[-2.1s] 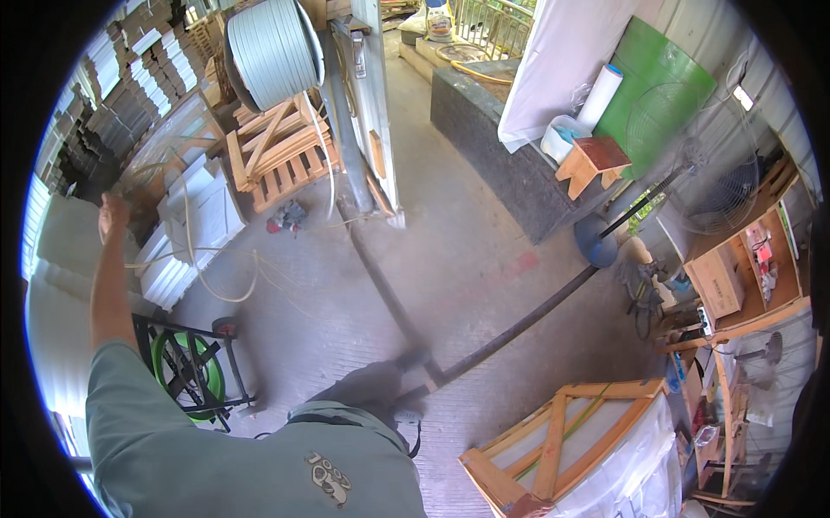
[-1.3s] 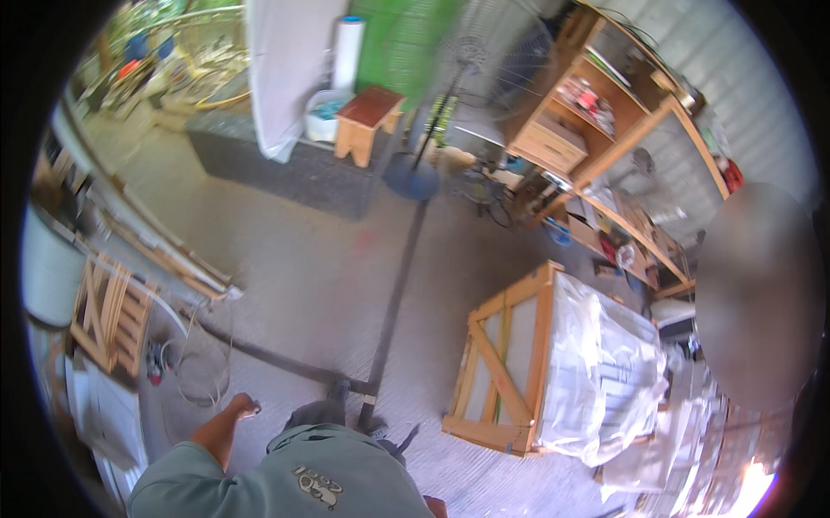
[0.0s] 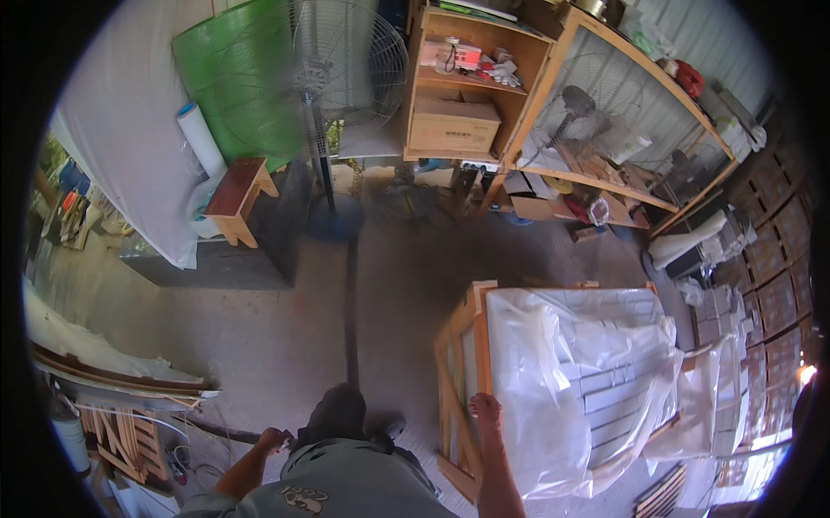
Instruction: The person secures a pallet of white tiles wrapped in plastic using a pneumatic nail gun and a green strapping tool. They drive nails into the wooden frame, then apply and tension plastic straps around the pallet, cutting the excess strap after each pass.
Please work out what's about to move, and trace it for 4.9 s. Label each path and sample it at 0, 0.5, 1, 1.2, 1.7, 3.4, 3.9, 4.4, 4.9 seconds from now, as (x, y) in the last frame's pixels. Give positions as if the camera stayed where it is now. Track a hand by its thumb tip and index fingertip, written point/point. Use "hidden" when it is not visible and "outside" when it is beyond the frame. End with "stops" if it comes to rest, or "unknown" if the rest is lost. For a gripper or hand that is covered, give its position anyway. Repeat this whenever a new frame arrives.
left hand: (290, 437)/(286, 444) (310, 340)/(302, 346) (433, 263)/(425, 267) (444, 242)/(436, 247) (478, 209)/(474, 217) (613, 181)/(609, 186) (598, 169)/(595, 171) (594, 175)/(591, 177) (586, 184)/(583, 185)
right hand: (478, 399)/(474, 397) (434, 352)/(430, 355) (449, 255)/(445, 263) (451, 238)/(445, 243) (488, 206)/(481, 211) (598, 250)/(600, 249) (610, 243)/(613, 242) (615, 241)/(609, 244) (621, 228)/(616, 232)

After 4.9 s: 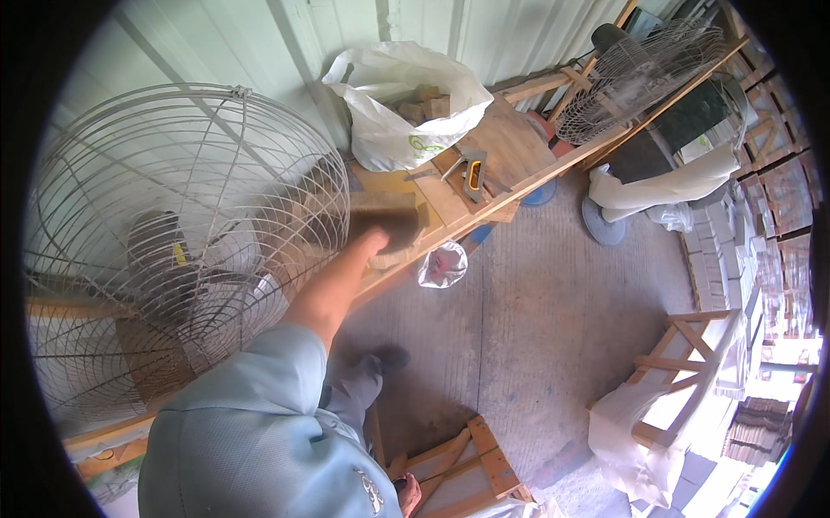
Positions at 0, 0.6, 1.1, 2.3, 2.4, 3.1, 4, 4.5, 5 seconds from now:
left hand: (386, 243)/(385, 243) (392, 238)/(392, 239) (403, 228)/(399, 227) (406, 429)/(408, 420) (409, 429)/(411, 420) (422, 439)/(419, 431) outside outside outside
right hand: (409, 476)/(405, 476) (408, 481)/(401, 482) (383, 488)/(378, 489) (288, 466)/(287, 464) (290, 463)/(288, 461) (278, 448)/(277, 445) (248, 439)/(247, 439) (255, 476)/(254, 475) (233, 480)/(231, 479)

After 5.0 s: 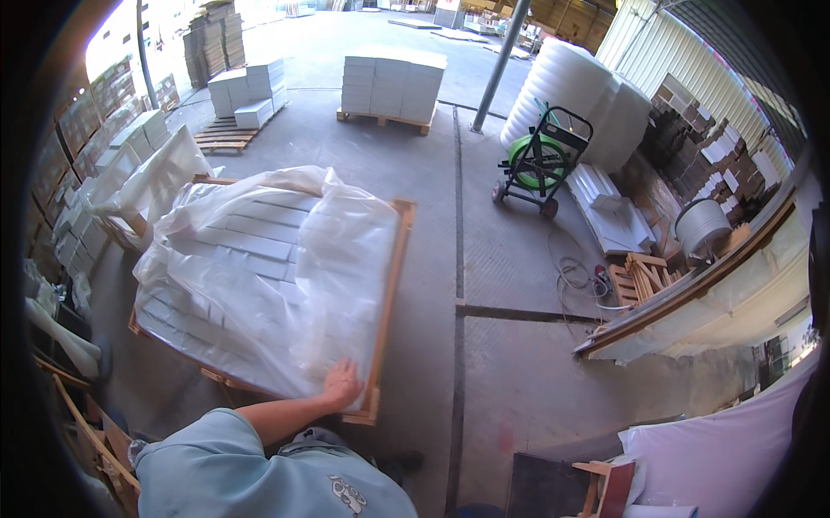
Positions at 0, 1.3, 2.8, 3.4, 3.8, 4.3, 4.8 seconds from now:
left hand: (360, 380)/(353, 363) (381, 355)/(370, 361) (476, 205)/(475, 211) (496, 222)/(498, 228) (509, 203)/(509, 211) (506, 182)/(506, 188) (543, 169)/(543, 174)
right hand: (413, 503)/(411, 507) (530, 408)/(528, 410) (573, 221)/(571, 223) (586, 140)/(585, 141) (574, 114)/(575, 114) (566, 114)/(569, 125) (565, 119)/(567, 125)

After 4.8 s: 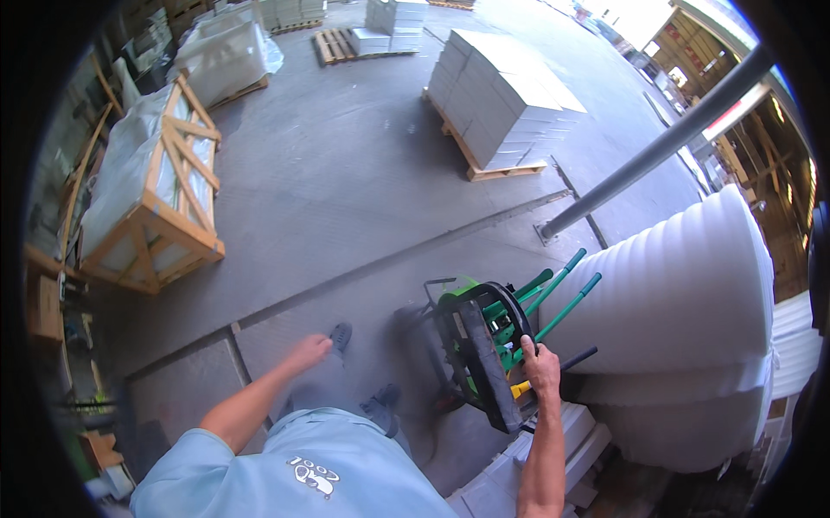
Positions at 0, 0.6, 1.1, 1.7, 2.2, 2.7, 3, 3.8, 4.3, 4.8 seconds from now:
strapping cart with green coil: (477, 347) (436, 362) (415, 384) (436, 383) (451, 348) (455, 298) (449, 262) (420, 183) (408, 151) (398, 114)
left hand: (328, 343)/(328, 348) (385, 395)/(362, 391) (332, 461)/(317, 441) (409, 501)/(392, 489) (476, 465)/(454, 465) (500, 391)/(481, 396) (509, 327)/(491, 334) (478, 198)/(461, 208) (451, 144)/(439, 153) (416, 69)/(405, 78)
right hand: (524, 341)/(531, 354) (371, 428)/(387, 419) (336, 477)/(354, 475) (427, 505)/(436, 496) (494, 461)/(496, 453) (514, 386)/(514, 378) (520, 322)/(521, 317) (493, 196)/(494, 192) (470, 145)/(470, 143) (437, 79)/(437, 77)

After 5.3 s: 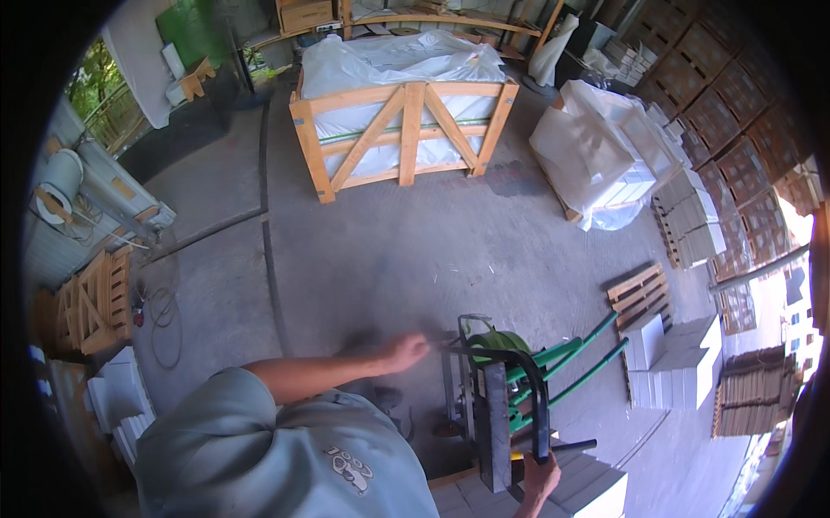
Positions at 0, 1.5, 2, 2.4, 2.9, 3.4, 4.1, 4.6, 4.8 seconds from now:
strapping cart with green coil: (499, 388) (481, 406) (480, 403) (482, 399) (482, 401) (475, 412) (492, 400) (501, 395) (504, 384)
green plastic strap: hidden (485, 321) (485, 321) (475, 322) (473, 323) (480, 309) (490, 276) (462, 191) (454, 158)
left hand: (427, 348)/(421, 346) (453, 302)/(446, 303) (471, 316)/(475, 322) (459, 319)/(462, 327) (454, 319)/(455, 326) (455, 307)/(448, 306) (436, 285)/(426, 286) (371, 147)/(362, 155) (343, 81)/(338, 91)
right hand: (528, 454)/(540, 458) (568, 411)/(559, 419) (583, 411)/(572, 422) (583, 392)/(570, 405) (580, 394)/(571, 404) (573, 410)/(557, 422) (571, 400)/(565, 407) (571, 383)/(564, 389) (576, 359)/(579, 368)

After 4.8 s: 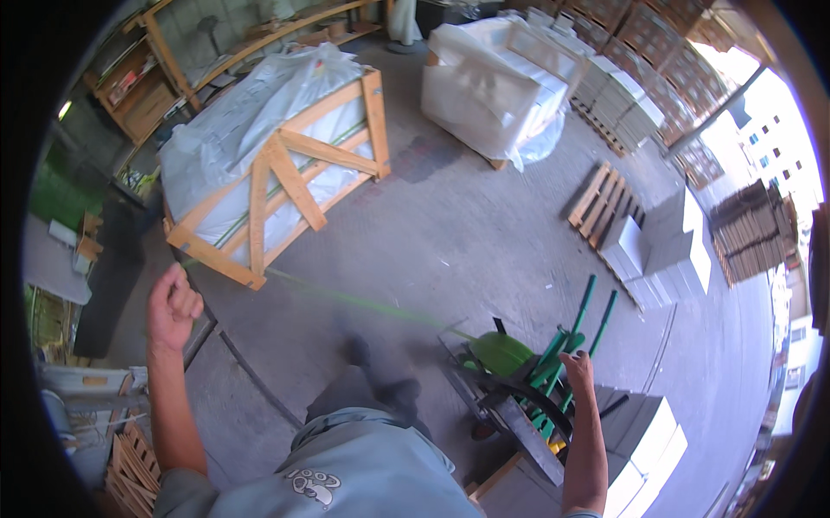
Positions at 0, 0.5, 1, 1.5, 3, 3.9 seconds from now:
green plastic strap: (324, 293) (177, 177) (209, 161) (224, 176) (248, 124) (291, 108)
green strap tensioner: (555, 360) (555, 360) (533, 271) (328, 121) (247, 132) (247, 132)
left hand: (168, 267)/(171, 285) (129, 216)/(133, 230) (199, 199)/(197, 209) (243, 203)/(244, 212) (269, 135)/(264, 135) (311, 135)/(311, 148)
right hand: (566, 354)/(573, 356) (596, 347)/(593, 354) (566, 251)/(568, 256) (355, 110)/(353, 105) (282, 167)/(289, 177) (308, 128)/(305, 130)

